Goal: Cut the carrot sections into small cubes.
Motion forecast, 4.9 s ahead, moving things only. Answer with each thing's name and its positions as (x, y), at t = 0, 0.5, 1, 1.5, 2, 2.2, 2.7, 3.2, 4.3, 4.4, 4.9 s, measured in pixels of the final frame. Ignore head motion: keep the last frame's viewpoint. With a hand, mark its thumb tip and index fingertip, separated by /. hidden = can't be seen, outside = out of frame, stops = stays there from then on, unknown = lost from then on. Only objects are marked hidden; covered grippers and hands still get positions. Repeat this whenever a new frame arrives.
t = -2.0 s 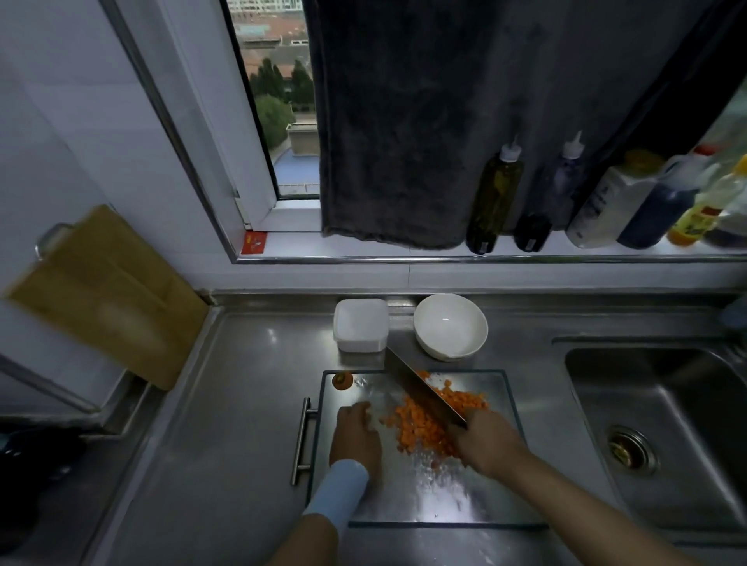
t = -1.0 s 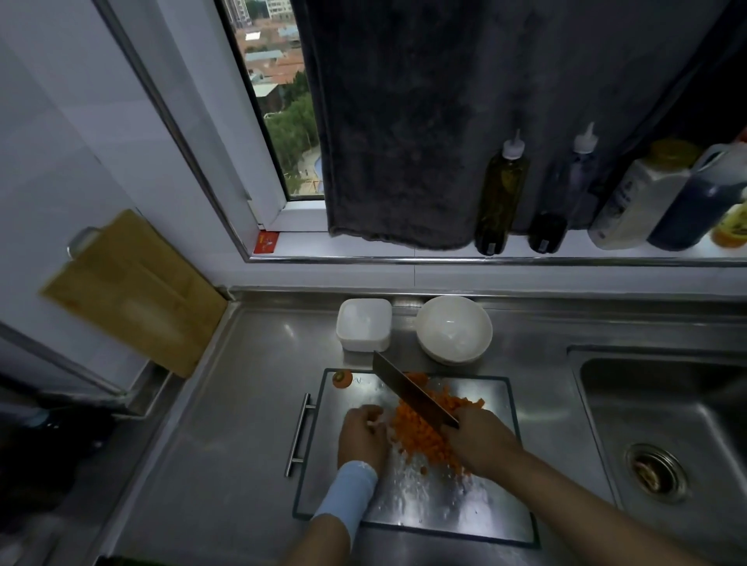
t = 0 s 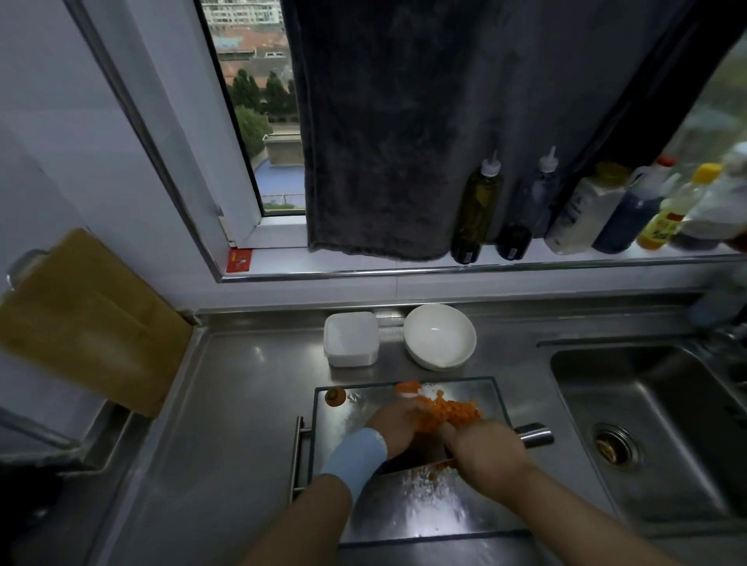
steel cleaver: (418, 456) (427, 450) (430, 437) (399, 405) (371, 444) (367, 454) (368, 447) (362, 458) stops
small carrot section: (407, 387) (408, 389) (402, 393) (320, 381) (357, 468) (359, 466) (365, 459) stops
pile of diced carrot: (444, 414) (434, 418) (439, 428) stops
left hand: (418, 418)/(430, 415) (399, 392)/(410, 388) (409, 386)/(411, 383) (331, 375)/(326, 380) (354, 493)/(361, 478) (354, 486)/(359, 478) (366, 476)/(368, 470) stops
right hand: (464, 453)/(453, 442) (474, 445)/(470, 427) (472, 417)/(466, 407) (440, 410)/(443, 412) (399, 461)/(405, 461) (395, 476)/(403, 480) (394, 472)/(400, 481) (392, 484)/(394, 483) (402, 490)/(395, 484) (393, 485)/(390, 483) (400, 491)/(398, 490)

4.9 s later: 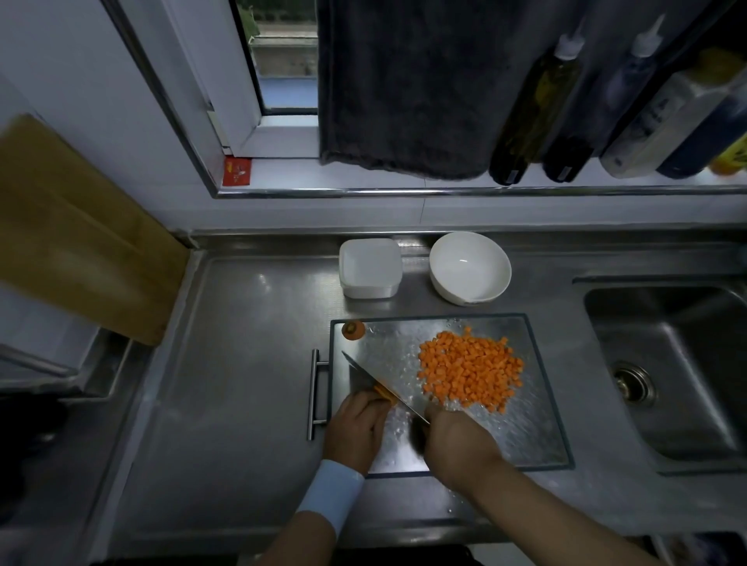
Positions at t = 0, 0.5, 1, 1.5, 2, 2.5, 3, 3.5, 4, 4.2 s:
steel cleaver: (389, 390) (383, 401) (387, 394) (371, 381) (398, 376) (407, 378) (396, 385) (386, 392) (387, 397) (384, 387)
right hand: (426, 429)/(423, 427) (435, 445)/(424, 438) (435, 443)/(426, 436) (406, 417)/(404, 416) (431, 415)/(431, 419) (436, 421)/(436, 424) (426, 422)/(422, 430) (431, 437)/(427, 426) (433, 440)/(428, 435) (422, 431)/(422, 425)

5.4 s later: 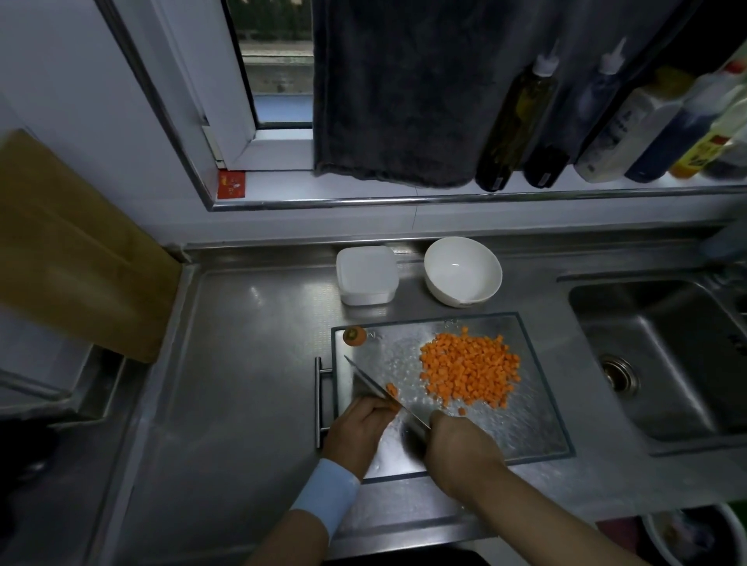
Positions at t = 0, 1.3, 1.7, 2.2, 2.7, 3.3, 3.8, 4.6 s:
steel cleaver: (391, 394) (389, 398) (375, 383) (381, 390) (387, 398) (380, 395) (377, 385) (471, 344)
left hand: (384, 418)/(394, 405) (385, 416)/(393, 409) (384, 418)/(393, 413) (382, 424)/(394, 414) (380, 426)/(391, 414) (384, 429)/(391, 418) (381, 418)/(387, 418) (396, 376)/(404, 367)
right hand: (429, 435)/(428, 434) (414, 432)/(424, 439) (402, 419)/(406, 423) (408, 425)/(416, 434) (415, 432)/(424, 442) (411, 432)/(413, 435) (404, 420)/(409, 428) (500, 364)/(499, 371)

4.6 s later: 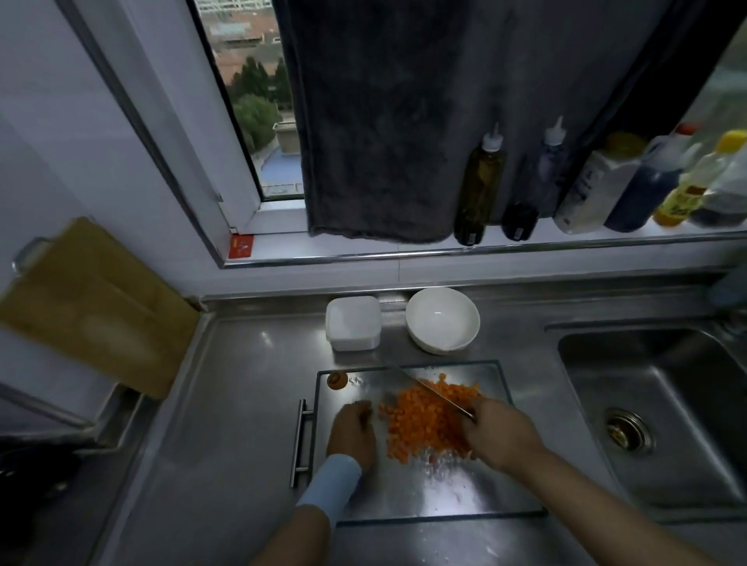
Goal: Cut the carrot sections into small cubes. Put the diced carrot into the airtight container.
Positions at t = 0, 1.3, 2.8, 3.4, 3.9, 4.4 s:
steel cleaver: (434, 391) (429, 408) (522, 391) (490, 405) (470, 409) (471, 417)
pile of diced carrot: (427, 421) (427, 421) (418, 409) (427, 409) (430, 426) (418, 413)
left hand: (368, 420)/(378, 411) (383, 405)/(389, 394) (496, 422)/(494, 410) (474, 408)/(475, 396) (458, 419)/(454, 393) (397, 359)/(397, 341)
right hand: (459, 411)/(461, 419) (462, 419)/(463, 406) (554, 418)/(547, 436) (516, 431)/(525, 446) (488, 424)/(497, 424) (412, 355)/(417, 356)

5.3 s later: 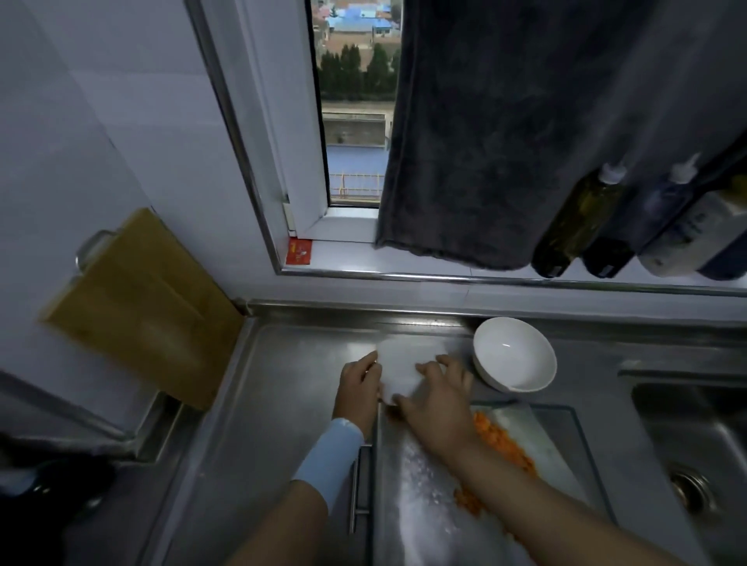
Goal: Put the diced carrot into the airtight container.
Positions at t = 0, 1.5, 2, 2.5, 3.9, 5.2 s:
steel cleaver: (543, 449) (543, 449) (543, 449) (543, 449) (558, 471) (489, 458)
pile of diced carrot: (500, 446) (500, 446) (500, 446) (500, 446) (502, 465) (469, 479)
white square plastic container: (402, 376) (405, 464) (403, 483) (389, 465) (440, 500) (440, 500)
translucent square lid: (403, 362) (419, 397) (345, 410) (335, 467) (323, 458) (323, 458)
left hand: (380, 366)/(382, 356) (382, 477)/(387, 438) (324, 416)/(320, 382) (345, 430)/(343, 395) (562, 542)/(542, 484) (454, 441)/(450, 403)
right hand: (397, 397)/(417, 365) (436, 409)/(441, 419) (363, 407)/(370, 381) (385, 486)/(394, 408) (607, 550)/(614, 538) (521, 524)/(519, 526)

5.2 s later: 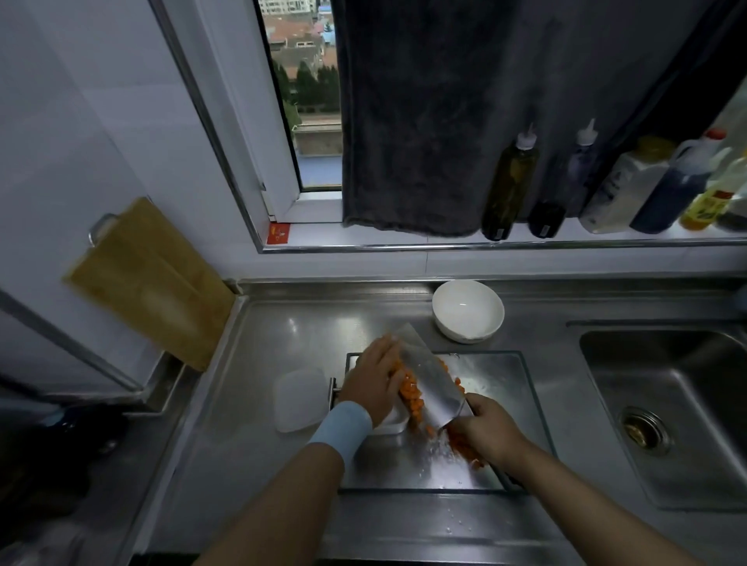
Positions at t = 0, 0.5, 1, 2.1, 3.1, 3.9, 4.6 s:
steel cleaver: (430, 379) (404, 360) (391, 360) (536, 405) (501, 396) (412, 364) (401, 358)
pile of diced carrot: (413, 397) (379, 373) (376, 397) (487, 391) (514, 389) (384, 363) (380, 384)
left hand: (399, 366)/(397, 338) (382, 383)/(389, 376) (395, 398)/(393, 393) (488, 452)/(483, 416) (420, 369)/(427, 357) (378, 367)/(383, 354) (391, 394)/(393, 385)
right hand: (445, 418)/(445, 420) (439, 398)/(440, 406) (425, 384)/(427, 395) (554, 455)/(565, 459) (506, 447)/(499, 445) (441, 409)/(440, 411) (437, 393)/(438, 405)

